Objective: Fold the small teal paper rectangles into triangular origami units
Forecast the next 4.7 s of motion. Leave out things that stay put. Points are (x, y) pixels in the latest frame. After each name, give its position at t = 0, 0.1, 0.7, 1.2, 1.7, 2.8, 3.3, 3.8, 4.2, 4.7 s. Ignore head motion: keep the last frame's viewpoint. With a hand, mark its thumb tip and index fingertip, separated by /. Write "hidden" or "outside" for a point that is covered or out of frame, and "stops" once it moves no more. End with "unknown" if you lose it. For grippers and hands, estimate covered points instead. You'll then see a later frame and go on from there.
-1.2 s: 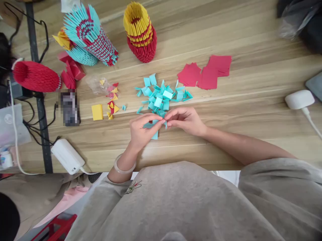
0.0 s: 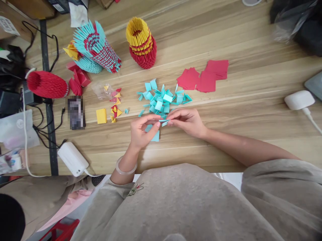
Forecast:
small folded teal paper: (164, 122) (165, 122) (166, 124) (165, 131) (165, 131) (165, 123) stops
left hand: (161, 124)/(162, 117) (161, 123)/(162, 119) (161, 123)/(163, 119) (167, 129)/(161, 128) (167, 129)/(164, 128) (166, 128)/(164, 124) (165, 127)/(165, 125) (164, 127)/(164, 125) stops
right hand: (168, 125)/(167, 121) (168, 124)/(167, 121) (168, 129)/(165, 123) (168, 132)/(167, 128) (168, 133)/(168, 129) (169, 125)/(170, 123) stops

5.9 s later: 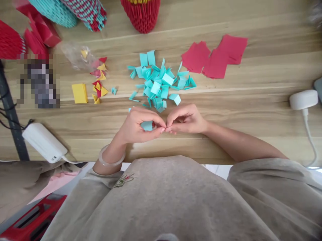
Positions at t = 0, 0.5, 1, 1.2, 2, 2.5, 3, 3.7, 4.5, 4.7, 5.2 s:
left hand: (166, 129)/(166, 131) (166, 137)/(168, 140) (166, 134)/(164, 138) (163, 137)/(165, 143) (165, 130)/(160, 135) (165, 128)/(158, 133) (165, 126)/(159, 131) (158, 120)/(158, 123) (158, 125)/(159, 131) (159, 125)/(160, 132) (158, 127)/(154, 132)
right hand: (167, 133)/(168, 130) (168, 142)/(168, 140) (167, 145)/(167, 143) (168, 144)/(166, 140) (166, 136)/(164, 134) (167, 133)/(166, 130) (169, 131)/(166, 129) (166, 125)/(168, 122) (163, 131)/(165, 129) (165, 131)/(165, 129) (166, 135)/(167, 130)

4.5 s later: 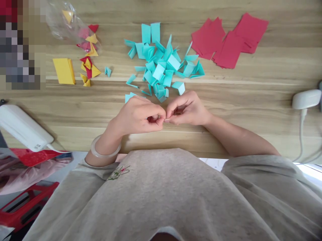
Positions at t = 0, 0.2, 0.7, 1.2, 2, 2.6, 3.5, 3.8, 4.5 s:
left hand: (159, 116)/(160, 122) (160, 116)/(161, 123) (160, 118)/(154, 123) (165, 123)/(165, 125) (165, 121)/(164, 130) (167, 121)/(165, 125) (167, 123)/(162, 130) (131, 80)/(138, 91) (148, 114)/(149, 109)
right hand: (165, 122)/(167, 120) (168, 123)/(166, 121) (168, 127)/(168, 122) (168, 129)/(168, 124) (170, 133)/(168, 130) (171, 134)/(169, 129) (170, 136)/(168, 132) (169, 119)/(167, 113) (173, 99)/(176, 97)

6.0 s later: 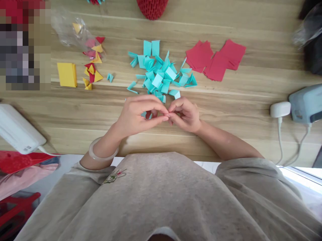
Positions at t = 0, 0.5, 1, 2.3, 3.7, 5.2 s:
left hand: (171, 119)/(167, 116) (170, 124)/(164, 120) (166, 127)/(162, 128) (163, 133)/(161, 138) (161, 128)/(160, 134) (161, 131)/(162, 139)
right hand: (166, 117)/(171, 114) (167, 118)/(168, 119) (166, 126)/(165, 124) (164, 137)/(164, 135) (166, 135)/(166, 133) (165, 140)/(165, 137)

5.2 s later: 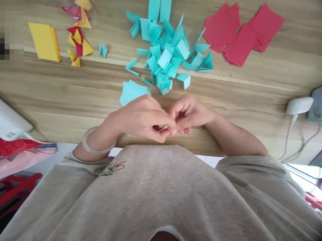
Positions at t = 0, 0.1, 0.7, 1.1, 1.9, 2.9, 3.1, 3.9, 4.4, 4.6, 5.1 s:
left hand: (165, 124)/(166, 133) (164, 124)/(166, 131) (168, 122)/(163, 128) (169, 125)/(165, 129) (168, 120)/(164, 129) (169, 116)/(165, 123) (170, 117)/(169, 121) (164, 121)/(164, 128) (167, 119)/(165, 126) (165, 118)/(165, 125) (166, 116)/(168, 120)
right hand: (171, 134)/(170, 131) (170, 133)/(169, 131) (173, 132)/(169, 127) (174, 133)/(170, 129) (173, 130)/(170, 126) (179, 122)/(176, 117) (178, 126)/(174, 122) (173, 132)/(171, 126) (174, 129)/(172, 122) (175, 124)/(172, 120) (176, 122)/(174, 118)

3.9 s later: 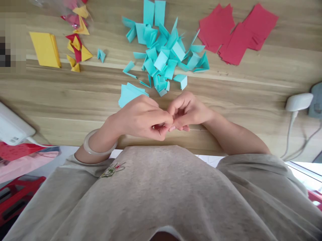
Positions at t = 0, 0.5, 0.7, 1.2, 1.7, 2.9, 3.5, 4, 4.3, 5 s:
left hand: (162, 122)/(162, 129) (165, 119)/(163, 127) (162, 119)/(162, 125) (164, 117)/(166, 121) (163, 117)/(159, 123) (163, 113)/(160, 118) (160, 118)/(160, 123) (160, 124)/(160, 129) (134, 89)/(131, 109) (138, 119)/(142, 109)
right hand: (170, 132)/(168, 126) (172, 129)/(170, 123) (172, 125)/(170, 121) (173, 123)/(171, 119) (168, 123)/(170, 119) (167, 119)/(169, 114) (166, 122)/(168, 118) (166, 127)/(169, 122) (191, 88)/(182, 96) (175, 94)/(170, 89)

